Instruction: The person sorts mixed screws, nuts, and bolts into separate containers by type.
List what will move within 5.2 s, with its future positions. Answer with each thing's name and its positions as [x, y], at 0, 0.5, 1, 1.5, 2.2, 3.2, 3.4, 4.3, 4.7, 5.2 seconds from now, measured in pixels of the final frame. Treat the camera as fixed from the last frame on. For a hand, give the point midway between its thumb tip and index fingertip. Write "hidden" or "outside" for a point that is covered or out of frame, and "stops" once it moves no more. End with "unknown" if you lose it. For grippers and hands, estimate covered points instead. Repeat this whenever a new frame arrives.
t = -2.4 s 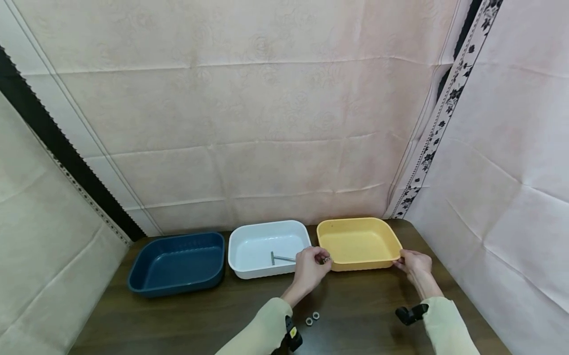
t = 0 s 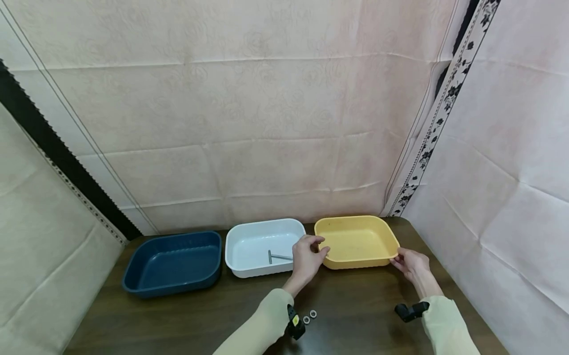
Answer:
silver hex nut: [306, 319] [306, 319] [306, 319] [306, 319] [306, 319] [306, 320] [306, 320] [302, 311] [312, 280] [320, 262]
left hand: [325, 245] [314, 256] [304, 286] [305, 307] [307, 316] [309, 319] [309, 320] [305, 311] [312, 281] [321, 263]

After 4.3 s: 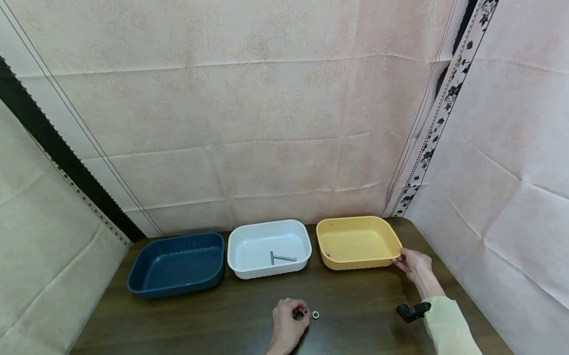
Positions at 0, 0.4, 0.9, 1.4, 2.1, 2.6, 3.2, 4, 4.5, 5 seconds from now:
silver hex nut: [305, 312] [314, 280] [322, 263] [328, 253] [332, 249] [332, 249] hidden hidden hidden hidden
left hand: [307, 311] [314, 281] [323, 263] [331, 253] [335, 248] [335, 247] [334, 246] [325, 248] [317, 265] [312, 280]

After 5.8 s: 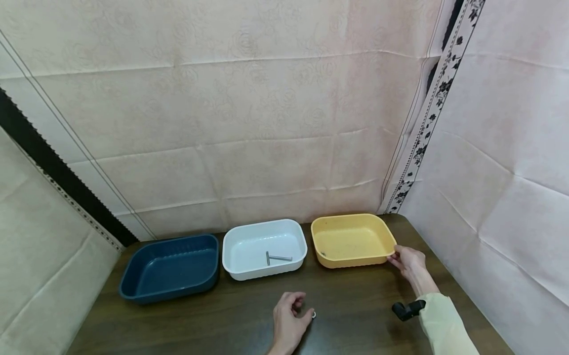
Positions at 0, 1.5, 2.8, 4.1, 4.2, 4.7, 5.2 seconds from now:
silver hex nut: [313, 315] [313, 315] [312, 314] [322, 265] [323, 262] [327, 253] [330, 248]
left hand: [308, 303] [313, 313] [313, 315] [323, 266] [324, 262] [329, 253] [332, 248]

